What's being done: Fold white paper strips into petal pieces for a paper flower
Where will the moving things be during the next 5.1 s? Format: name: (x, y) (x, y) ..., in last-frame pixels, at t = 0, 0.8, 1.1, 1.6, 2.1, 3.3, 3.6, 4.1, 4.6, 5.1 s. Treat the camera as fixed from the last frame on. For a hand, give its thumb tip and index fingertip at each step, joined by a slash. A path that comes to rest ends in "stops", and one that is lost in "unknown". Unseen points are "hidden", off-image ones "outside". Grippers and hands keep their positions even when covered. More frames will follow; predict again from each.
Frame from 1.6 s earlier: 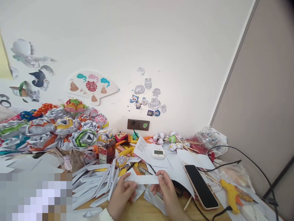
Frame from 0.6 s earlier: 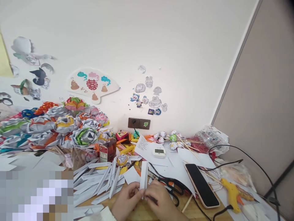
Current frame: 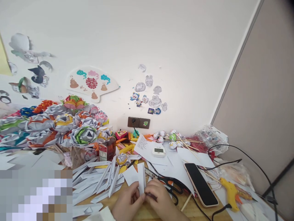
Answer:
left hand: (146, 194)/(142, 200) (145, 188)/(146, 190) (144, 185)/(143, 195) (145, 187)/(146, 193) (147, 203)/(147, 185) (145, 184)/(143, 192) (144, 181)/(143, 192) (148, 188)/(145, 192) (143, 182)/(142, 192) (148, 188)/(144, 192)
right hand: (146, 196)/(143, 199) (147, 192)/(140, 192) (143, 195)/(142, 193) (144, 190)/(146, 188) (149, 193)/(145, 189) (143, 191)/(144, 188) (143, 190)/(145, 190) (144, 189)/(146, 189) (144, 192)/(144, 186) (144, 191)/(144, 185)

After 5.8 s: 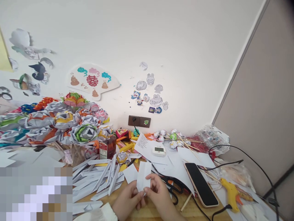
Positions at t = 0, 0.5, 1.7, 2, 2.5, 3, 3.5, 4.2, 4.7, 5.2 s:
white paper strip: (144, 177) (147, 180) (146, 181) (142, 188) (142, 193) (141, 196) (141, 198) stops
left hand: (148, 190)/(146, 191) (148, 198)/(147, 191) (149, 193)/(149, 189) (143, 182)/(141, 190) (143, 181)/(144, 187) (143, 182)/(142, 187) (141, 181)/(142, 185) (139, 181)/(138, 188) (140, 180)/(139, 189) (141, 181)/(142, 187)
right hand: (145, 189)/(146, 180) (147, 190)/(145, 181) (147, 186)/(145, 180) (144, 192)/(146, 174) (146, 190)/(147, 172) (145, 192)/(144, 175) (145, 193)/(140, 183) (145, 194)/(139, 186) (145, 194)/(139, 185) (145, 192)/(139, 183)

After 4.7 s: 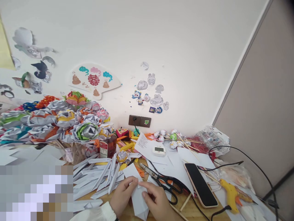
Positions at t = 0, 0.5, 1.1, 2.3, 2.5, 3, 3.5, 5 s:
white paper strip: (140, 200) (140, 199) (139, 199) (140, 198) (141, 197) (141, 195) (144, 182) (142, 177)
left hand: (140, 179)/(139, 188) (141, 180)/(142, 186) (141, 182)/(142, 184) (142, 181)/(143, 184) (142, 181)/(143, 183) (141, 181)/(141, 182) (141, 180)/(136, 188) (141, 180)/(139, 191)
right hand: (144, 194)/(138, 184) (145, 192)/(139, 182) (145, 191)/(138, 180) (146, 188)/(141, 181) (147, 186)/(142, 181) (146, 185)/(143, 178) (157, 178)/(155, 175) (143, 195)/(141, 192)

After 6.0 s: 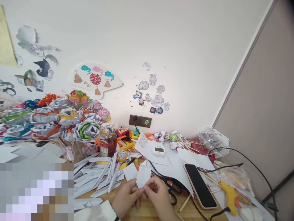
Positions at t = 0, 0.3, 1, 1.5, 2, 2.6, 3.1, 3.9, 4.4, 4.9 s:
white paper strip: (144, 176) (144, 176) (145, 176) (145, 177) (144, 181) (143, 182) (142, 182) (144, 186) (144, 188) (143, 190)
left hand: (147, 187)/(143, 192) (147, 185)/(142, 193) (146, 184)/(142, 195) (145, 185)/(140, 195) (139, 188)/(138, 195) (139, 176)/(140, 180) (137, 175)/(140, 173) (139, 178)/(141, 178) (143, 183)/(142, 185) (144, 185)/(142, 185)
right hand: (146, 186)/(146, 188) (146, 186)/(146, 187) (144, 186)/(146, 186) (147, 182)/(147, 181) (156, 175)/(157, 169) (152, 178)/(152, 179) (151, 178)/(150, 176) (151, 178)/(148, 178) (151, 179)/(147, 178) (149, 181)/(147, 182)

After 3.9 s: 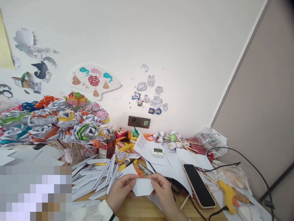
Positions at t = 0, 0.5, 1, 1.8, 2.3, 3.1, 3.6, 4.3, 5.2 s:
white paper strip: (143, 187) (143, 189) (142, 191) (141, 196) (143, 193) (146, 199) (140, 178) (140, 183) (142, 185)
left hand: (137, 179)/(140, 179) (142, 184)/(141, 186) (143, 186)/(141, 186) (143, 189)/(142, 191) (141, 186)/(141, 180) (144, 198)/(146, 195) (139, 180)/(135, 183) (140, 181)/(139, 181) (139, 180)/(139, 181)
right hand: (150, 179)/(147, 179) (150, 180)/(146, 178) (148, 182)/(146, 183) (147, 189)/(143, 185) (147, 183)/(146, 179) (150, 180)/(150, 175) (143, 193)/(142, 187) (148, 181)/(147, 182) (150, 181)/(148, 181)

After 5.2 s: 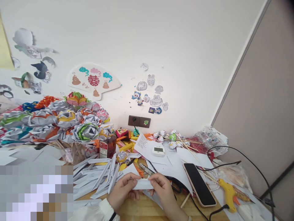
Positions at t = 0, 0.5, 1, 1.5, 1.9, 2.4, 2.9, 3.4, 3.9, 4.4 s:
left hand: (139, 179)/(140, 180) (142, 183)/(139, 183) (142, 183)/(139, 185) (141, 183)/(140, 187) (141, 184)/(141, 188) (142, 185)/(141, 193) (142, 182)/(139, 190) (144, 185)/(144, 184) (141, 184)/(140, 185) (143, 186)/(141, 182)
right hand: (150, 180)/(149, 181) (149, 182)/(147, 182) (147, 182)/(146, 184) (147, 183)/(145, 183) (147, 185)/(144, 182) (146, 184)/(145, 183) (149, 181)/(146, 178) (147, 185)/(146, 183) (147, 184)/(144, 185) (146, 185)/(145, 179)

